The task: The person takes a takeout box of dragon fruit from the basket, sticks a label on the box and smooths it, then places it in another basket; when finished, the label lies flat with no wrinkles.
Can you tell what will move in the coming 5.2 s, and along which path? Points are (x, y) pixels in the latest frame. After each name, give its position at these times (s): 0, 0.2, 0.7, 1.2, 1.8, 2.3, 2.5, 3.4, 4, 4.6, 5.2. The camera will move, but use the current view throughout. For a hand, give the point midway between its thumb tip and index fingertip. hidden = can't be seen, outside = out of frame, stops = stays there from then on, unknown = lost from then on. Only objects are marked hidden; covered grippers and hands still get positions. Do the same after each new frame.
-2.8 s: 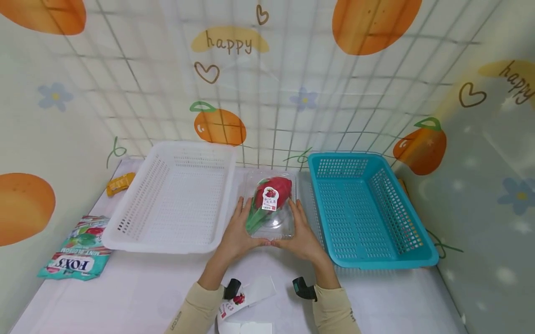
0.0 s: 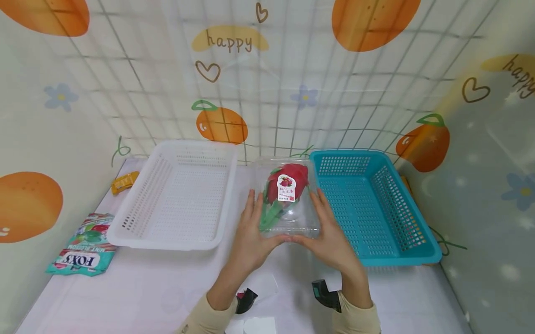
clear plastic takeout box of dragon fruit with label: (287, 198) (293, 198) (310, 200) (326, 199) (344, 201) (353, 201) (355, 202) (362, 202) stops
left hand: (275, 213) (281, 214) (297, 215) (314, 216) (332, 221) (341, 223) (346, 223) (353, 223) (353, 223) (349, 221) (353, 220)
right hand: (298, 212) (305, 213) (322, 216) (339, 217) (356, 219) (363, 220) (365, 220) (372, 220) stops

